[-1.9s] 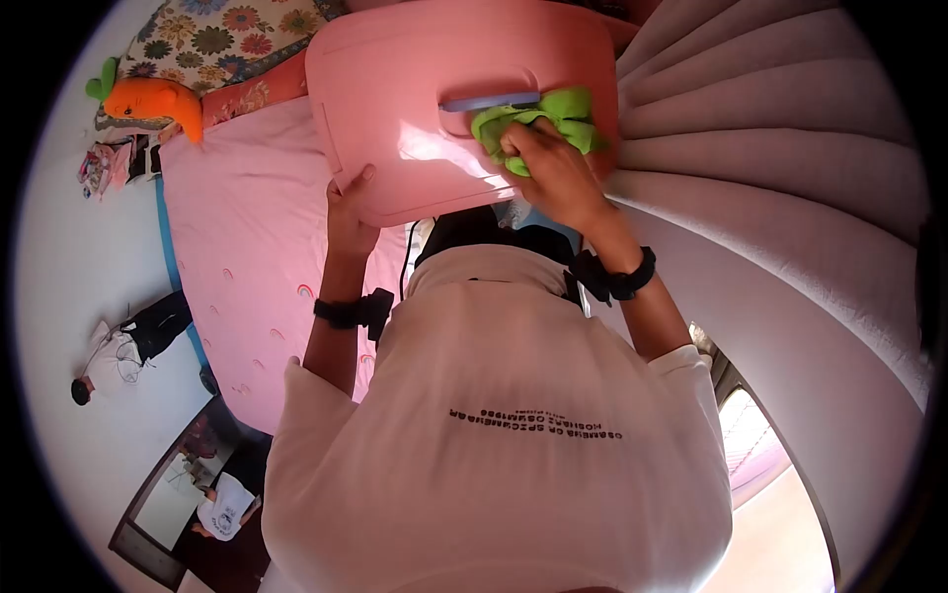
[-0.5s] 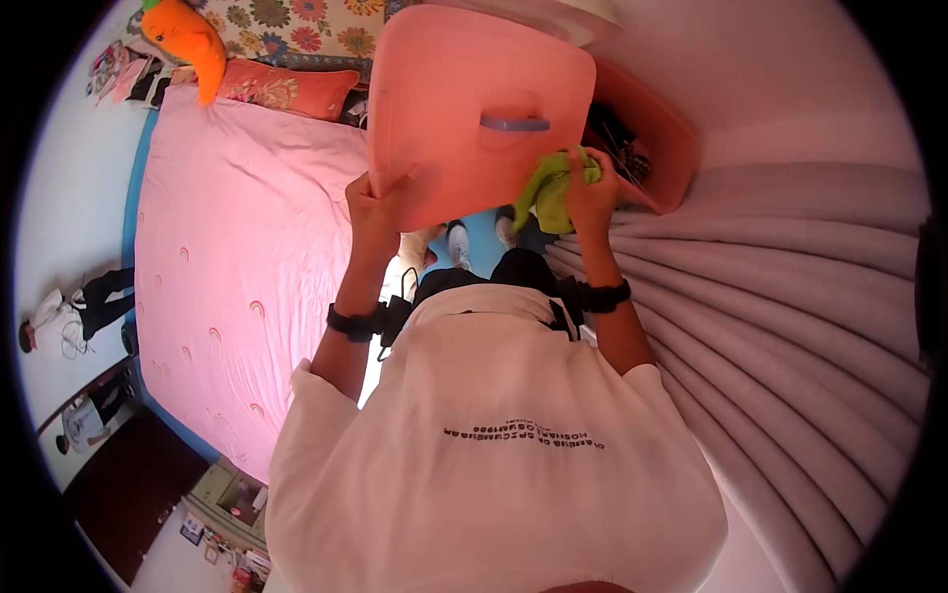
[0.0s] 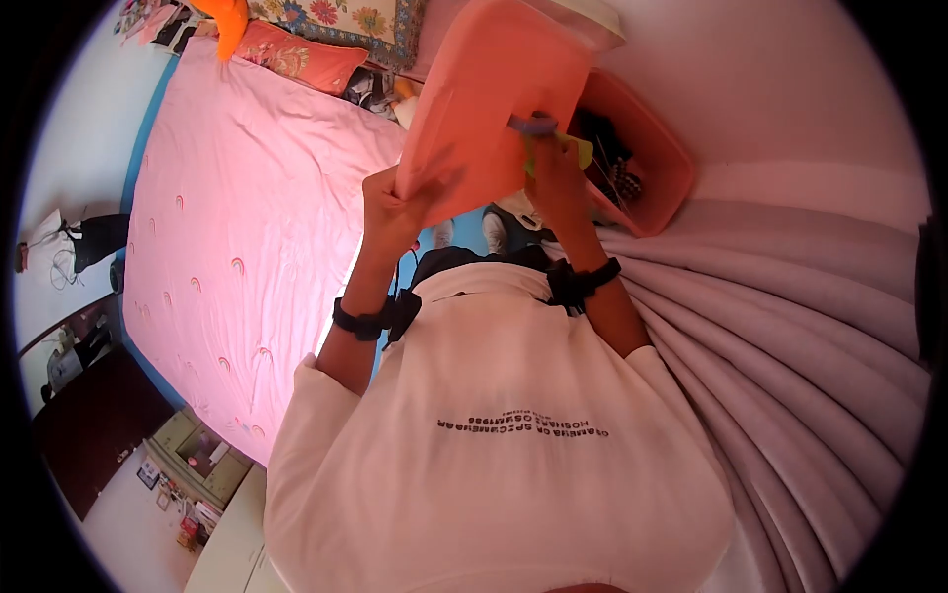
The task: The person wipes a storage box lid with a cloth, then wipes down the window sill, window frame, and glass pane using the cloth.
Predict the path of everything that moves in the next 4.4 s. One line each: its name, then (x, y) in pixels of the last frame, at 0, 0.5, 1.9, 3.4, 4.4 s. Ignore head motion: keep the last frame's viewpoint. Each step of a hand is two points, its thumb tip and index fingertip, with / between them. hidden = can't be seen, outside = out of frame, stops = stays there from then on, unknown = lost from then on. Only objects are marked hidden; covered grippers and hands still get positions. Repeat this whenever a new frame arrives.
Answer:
pink storage box lid: (493, 107) (470, 121) (413, 91) (619, 95) (613, 99)
green cleaning cloth: (569, 151) (583, 197) (511, 109) (639, 174) (633, 80)
left hand: (436, 176)/(439, 173) (401, 188)/(406, 176) (381, 166)/(376, 157) (574, 80)/(556, 56) (570, 121)/(573, 102)
right hand: (529, 160)/(533, 130) (592, 175)/(612, 168) (488, 83)/(484, 62) (666, 137)/(657, 142) (608, 77)/(615, 65)

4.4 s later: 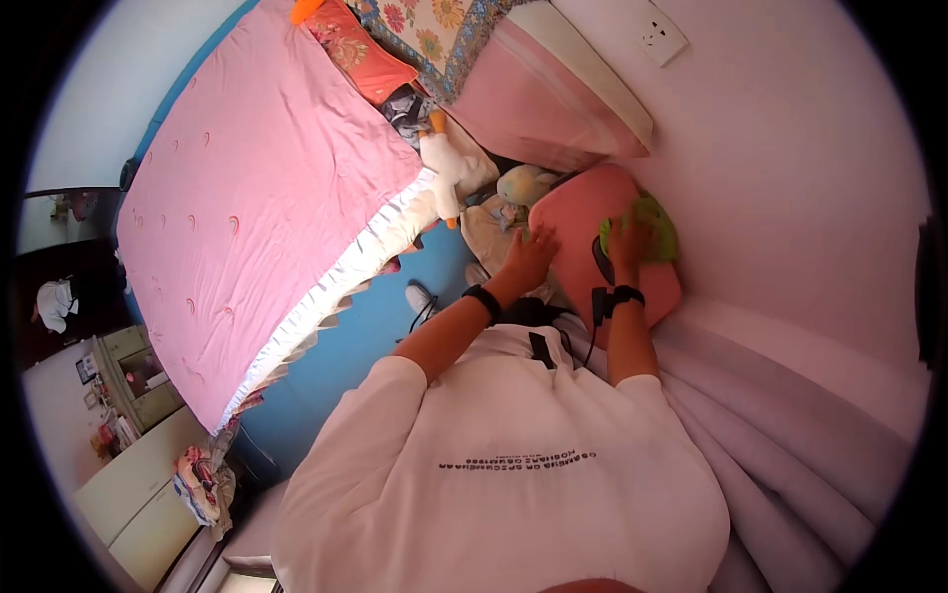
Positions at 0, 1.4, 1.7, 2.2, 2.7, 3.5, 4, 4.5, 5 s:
green cleaning cloth: (643, 231) (608, 290) (594, 265) (610, 279) (601, 282) (588, 256) (586, 281) (606, 107) (632, 78)
left hand: (542, 263)/(557, 241) (538, 257)/(555, 236) (539, 256)/(556, 235) (538, 258)/(557, 238) (534, 257)/(555, 238) (532, 243)/(552, 238) (536, 254)/(574, 240) (592, 112)/(609, 100) (644, 53)/(645, 67)
right hand: (614, 220)/(630, 205) (594, 270)/(614, 265) (581, 252)/(598, 246) (590, 260)/(616, 251) (601, 254)/(619, 240) (591, 233)/(603, 236) (602, 263)/(624, 278) (609, 108)/(632, 101) (645, 76)/(654, 91)

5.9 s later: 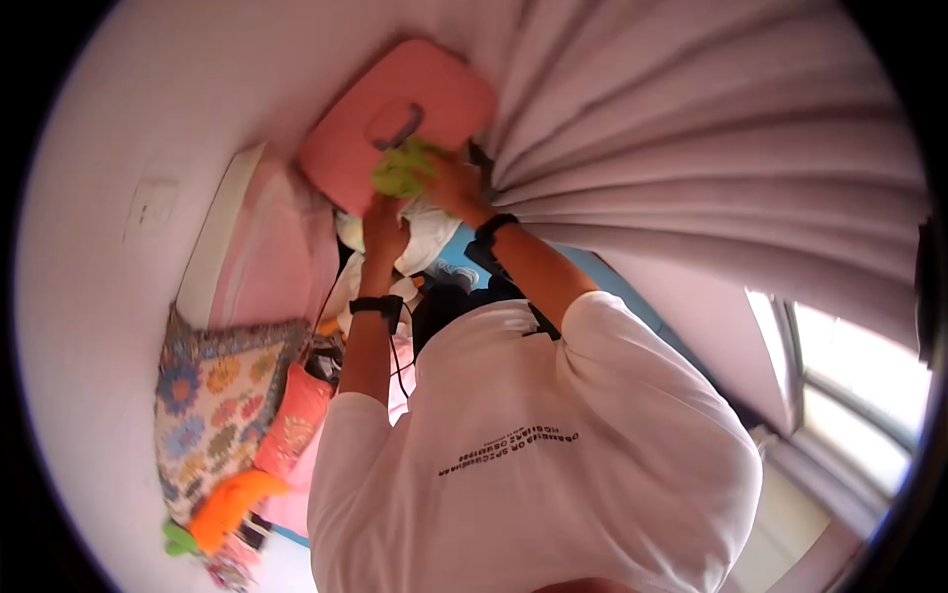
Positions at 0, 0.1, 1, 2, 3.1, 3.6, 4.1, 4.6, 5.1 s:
green cleaning cloth: (404, 168) (420, 183) (714, 346) (779, 344) (780, 359) (773, 364) (783, 377) (785, 388) (784, 380)
left hand: (404, 218)/(395, 184) (410, 215)/(394, 184) (690, 347)/(702, 328) (771, 352)/(787, 342) (770, 362)/(780, 351) (769, 365)/(784, 357) (856, 418)/(866, 414) (853, 424)/(862, 420) (857, 418)/(866, 414)
right hand: (414, 164)/(421, 146) (433, 178)/(440, 159) (720, 339)/(736, 320) (781, 340)/(781, 342) (783, 361)/(781, 359) (770, 371)/(781, 368) (778, 371)/(788, 370) (784, 376)/(790, 377) (780, 372)/(786, 370)

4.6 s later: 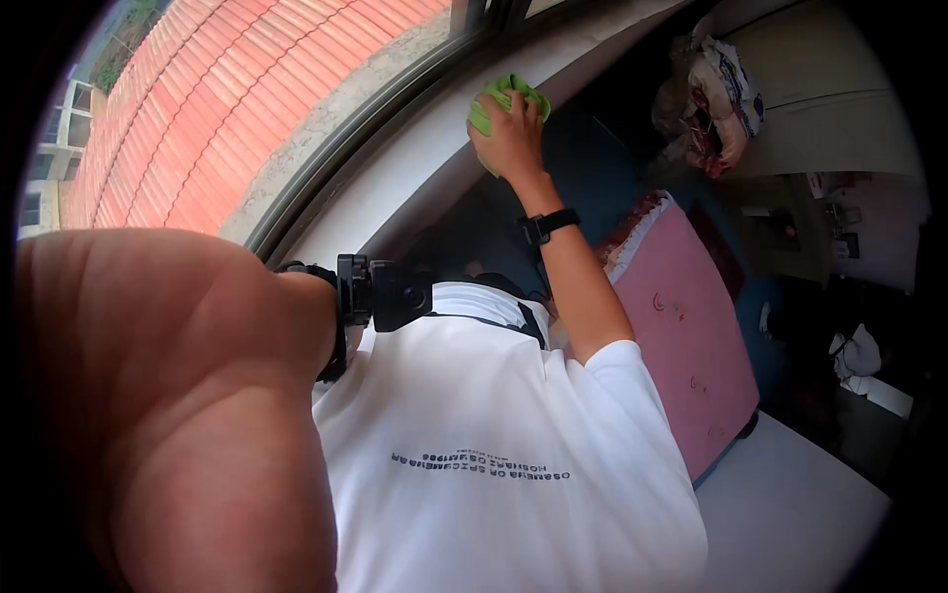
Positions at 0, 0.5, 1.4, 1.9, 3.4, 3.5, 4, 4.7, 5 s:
green cleaning cloth: (508, 111) (464, 145) (554, 78) (530, 80) (506, 9) (499, 26) (448, 37) (157, 293) (150, 247)
right hand: (469, 125)/(474, 99) (430, 178)/(429, 151) (533, 76)/(535, 57) (506, 106)/(498, 83) (531, 26)/(547, 1) (515, 72)/(516, 38) (482, 79)/(469, 39) (498, 26)/outside (391, 204)/(340, 216)

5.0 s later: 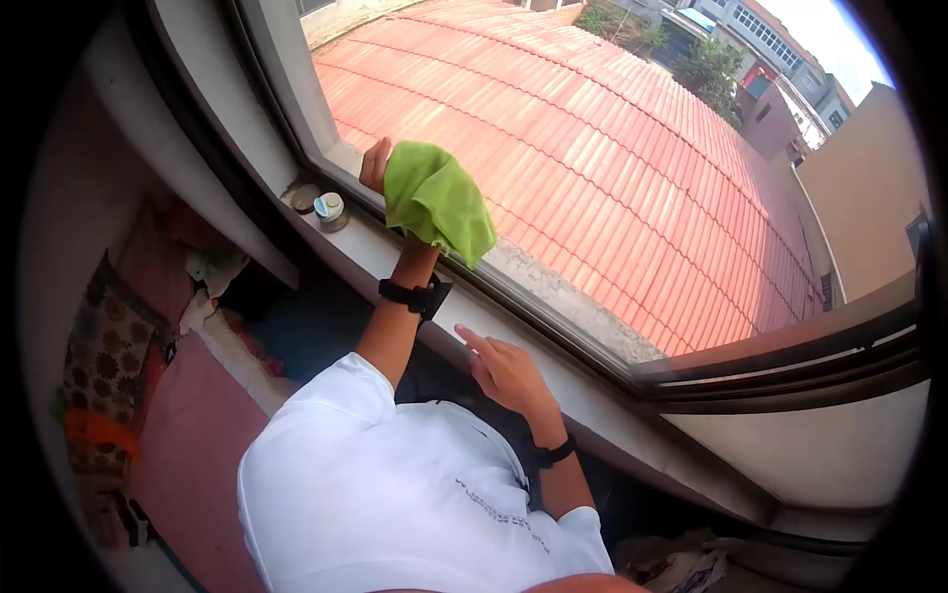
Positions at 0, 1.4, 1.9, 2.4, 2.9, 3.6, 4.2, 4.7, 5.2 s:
green cleaning cloth: (437, 200) (736, 197) outside (275, 46) outside (552, 286) (475, 346) (556, 401) (583, 405)
left hand: (452, 167)/(385, 148) (718, 307)/(781, 249) outside (246, 41)/(254, 20) outside (542, 306)/(590, 304) (455, 355)/(490, 341) (536, 408)/(571, 396) (569, 437)/(598, 418)
right hand: (478, 356)/(465, 323) (696, 259)/(787, 278) (429, 5)/outside (250, 102)/(272, 60) (329, 7)/outside (524, 309)/(558, 311) (469, 379)/(487, 373) (549, 425)/(573, 421) (589, 432)/(612, 415)

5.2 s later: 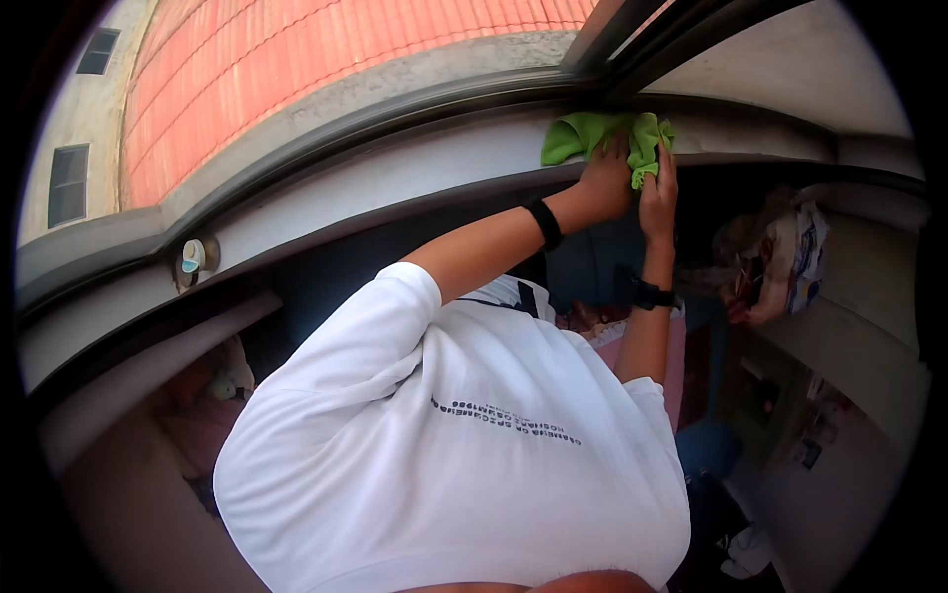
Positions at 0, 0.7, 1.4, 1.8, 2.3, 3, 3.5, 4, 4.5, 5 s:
green cleaning cloth: (615, 142) (486, 174) (588, 172) (716, 165) (590, 156) (361, 147) (624, 105) (604, 106) (824, 153) (774, 158)
small white bottle with blue label: (197, 256) (197, 256) (197, 256) (197, 256) (197, 256) (197, 256) (197, 256) (197, 256) (197, 256) (327, 179)
left hand: (627, 185)/(638, 145) (491, 238)/(492, 187) (560, 219)/(581, 180) (703, 190)/(721, 170) (591, 150)/(570, 133) (355, 191)/(305, 150) (609, 164)/(586, 93) (584, 184)/(555, 100) (678, 505)/(735, 453) (287, 288)/(114, 224)
right hand: (650, 166)/(657, 132) (518, 204)/(516, 157) (611, 206)/(625, 163) (736, 199)/(753, 180) (614, 118)/(631, 100) (391, 152)/(387, 127) (630, 104)/(628, 92) (620, 93)/(594, 90) (859, 129)/(824, 95) (775, 135)/(772, 96)

